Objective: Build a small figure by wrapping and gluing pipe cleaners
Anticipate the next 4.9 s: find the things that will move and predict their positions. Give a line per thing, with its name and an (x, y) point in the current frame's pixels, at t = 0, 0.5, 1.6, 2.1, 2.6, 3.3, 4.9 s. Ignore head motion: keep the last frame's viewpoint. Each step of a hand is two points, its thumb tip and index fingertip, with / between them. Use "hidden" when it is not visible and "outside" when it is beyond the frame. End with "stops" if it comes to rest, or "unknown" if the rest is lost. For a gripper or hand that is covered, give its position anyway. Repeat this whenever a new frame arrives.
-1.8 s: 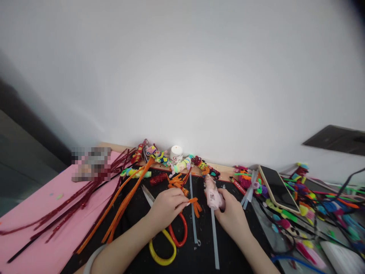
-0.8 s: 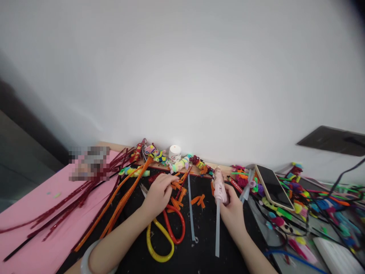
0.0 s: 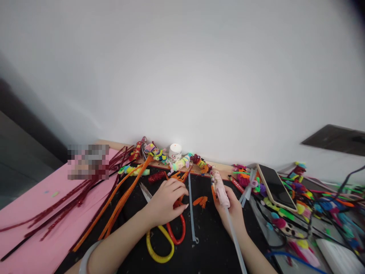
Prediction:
pink hot glue gun: (220, 190) (219, 190) (219, 191) (218, 191) (218, 191) (218, 192) (216, 201)
small orange pipe cleaner bundle: (200, 202) (200, 202) (200, 202) (200, 202) (200, 202) (200, 202) (200, 214)
short orange pipe cleaner piece: hidden hidden hidden (182, 192) (182, 180) (178, 178) (200, 224)
left hand: (186, 206)/(189, 198) (182, 191)/(181, 194) (181, 193)/(186, 192) (181, 197)/(179, 195) (179, 186)/(181, 182) (179, 182)/(177, 179) (197, 217)/(201, 216)
right hand: (214, 197)/(215, 189) (214, 197)/(214, 189) (214, 198)/(212, 190) (213, 196)/(211, 190) (213, 197)/(212, 190) (213, 198)/(212, 190) (204, 210)/(205, 203)

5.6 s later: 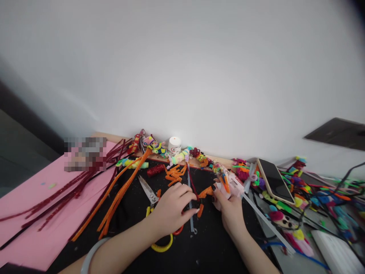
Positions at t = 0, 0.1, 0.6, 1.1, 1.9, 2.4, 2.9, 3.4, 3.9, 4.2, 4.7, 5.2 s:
pink hot glue gun: (229, 181) (230, 181) (230, 182) (229, 181) (240, 182) (227, 184) (227, 185) (225, 186) (213, 184) (215, 182) (217, 187) (221, 188)
small orange pipe cleaner bundle: (205, 193) (206, 192) (206, 192) (205, 193) (216, 185) (201, 193) (201, 193) (200, 193) (188, 171) (182, 167) (169, 156) (165, 156)
left hand: (196, 209)/(197, 202) (199, 215)/(197, 206) (198, 208)/(197, 203) (198, 206)/(200, 197) (186, 182)/(185, 183) (194, 192)/(197, 194) (198, 197)/(198, 196) (197, 197)/(198, 198) (184, 179)/(184, 176) (179, 174)/(179, 170) (166, 164)/(166, 161) (162, 162)/(163, 159)
right hand: (214, 187)/(215, 180) (215, 186)/(216, 180) (215, 186)/(216, 180) (213, 188)/(213, 181) (222, 182)/(224, 178) (211, 190)/(213, 183) (210, 191)/(212, 183) (209, 191)/(211, 183) (217, 192)/(215, 181) (224, 192)/(221, 178) (226, 197)/(226, 183) (191, 219)/(186, 205)

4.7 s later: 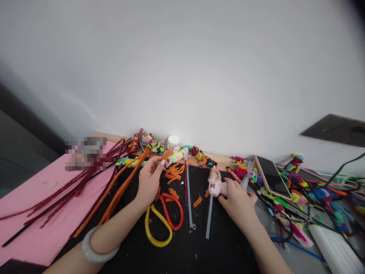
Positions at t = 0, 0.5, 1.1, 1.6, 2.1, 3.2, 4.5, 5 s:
scissors with red and yellow handles: (158, 209) (158, 209) (160, 208) (204, 186) (212, 194) (204, 197) (171, 215) (157, 214)
small orange pipe cleaner bundle: (168, 155) (164, 154) (153, 145) (161, 150) (184, 170) (182, 171) (159, 153) (184, 178)
left hand: (164, 162)/(165, 159) (161, 160)/(161, 157) (149, 153)/(148, 147) (157, 157)/(157, 152) (178, 174)/(179, 173) (178, 175)/(180, 174) (154, 159)/(152, 154) (181, 181)/(179, 180)
right hand: (225, 194)/(224, 180) (190, 214)/(185, 201) (172, 226)/(165, 206) (201, 203)/(199, 190) (206, 200)/(210, 188) (203, 201)/(205, 195) (178, 225)/(174, 211) (190, 184)/(190, 173)

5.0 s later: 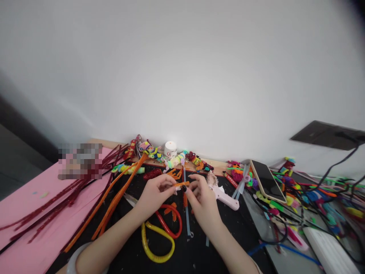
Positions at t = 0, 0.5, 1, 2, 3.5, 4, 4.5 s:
small orange pipe cleaner bundle: (181, 184) (186, 191) (186, 203) (189, 206) (187, 195) (191, 196) (194, 199)
short orange pipe cleaner piece: (186, 183) (202, 178) (191, 188) (199, 195) hidden hidden (193, 188)
left hand: (178, 187)/(176, 186) (181, 192)/(184, 193) (184, 198)/(184, 191) (176, 197)/(169, 202) (182, 193)/(181, 201) (179, 194)/(179, 195) (182, 199)/(183, 197)
right hand: (187, 189)/(188, 179) (207, 175)/(204, 175) (196, 184)/(192, 180) (189, 192)/(190, 193) (192, 190)/(192, 191) (203, 196)/(202, 194) (196, 191)/(197, 192)

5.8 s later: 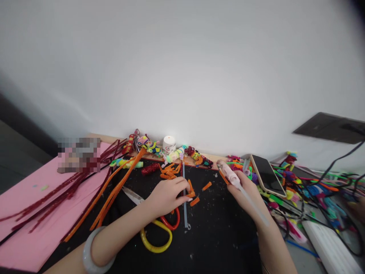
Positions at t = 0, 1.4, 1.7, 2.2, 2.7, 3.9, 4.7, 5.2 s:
pink hot glue gun: (230, 174) (232, 174) (230, 173) (231, 175) hidden (247, 169) (246, 169) (241, 169)
scissors with red and yellow handles: (153, 215) (153, 215) (153, 215) (153, 215) (153, 215) (153, 215) (145, 222) (146, 224)
short orange pipe cleaner piece: (207, 186) hidden (199, 182) (198, 193) stops
bent orange pipe cleaner bundle: (170, 204) (170, 204) (170, 204) (170, 204) (170, 204) (170, 204) (170, 201) (171, 191)
left hand: (190, 198)/(188, 193) (197, 206)/(195, 196) (196, 194)/(195, 197) (210, 195)/(208, 179) (188, 165)/(188, 169) (176, 195)/(170, 197) (177, 208)/(170, 198) (177, 192)/(171, 194)
right hand: (230, 185)/(228, 178) (228, 183)/(223, 171) (227, 184)/(222, 171) (224, 185)/(220, 173) unknown

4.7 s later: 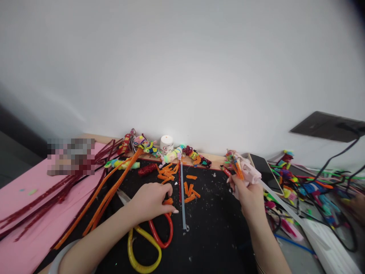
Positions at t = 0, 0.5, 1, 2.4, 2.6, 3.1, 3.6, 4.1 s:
pink hot glue gun: (245, 168) (240, 169) (225, 175) (212, 180) (213, 178) (210, 179) (202, 171) (206, 178)
bent orange pipe cleaner bundle: (168, 202) (169, 192) (170, 186) (179, 186) (185, 187) (189, 189) (184, 179) (181, 182)
left hand: (175, 209)/(168, 199) (175, 193)/(169, 196) (178, 187)/(176, 187) (188, 185)/(180, 198) (187, 187)/(189, 190) (187, 189)/(191, 193) (179, 178)/(180, 183) (178, 184)/(182, 187)
right hand: (232, 175)/(231, 179) (229, 176)/(228, 182) (213, 180)/(212, 174) (199, 188)/(198, 184) (199, 188)/(198, 183) (198, 189)/(197, 183) (193, 181)/(190, 177) (192, 186)/(190, 182)

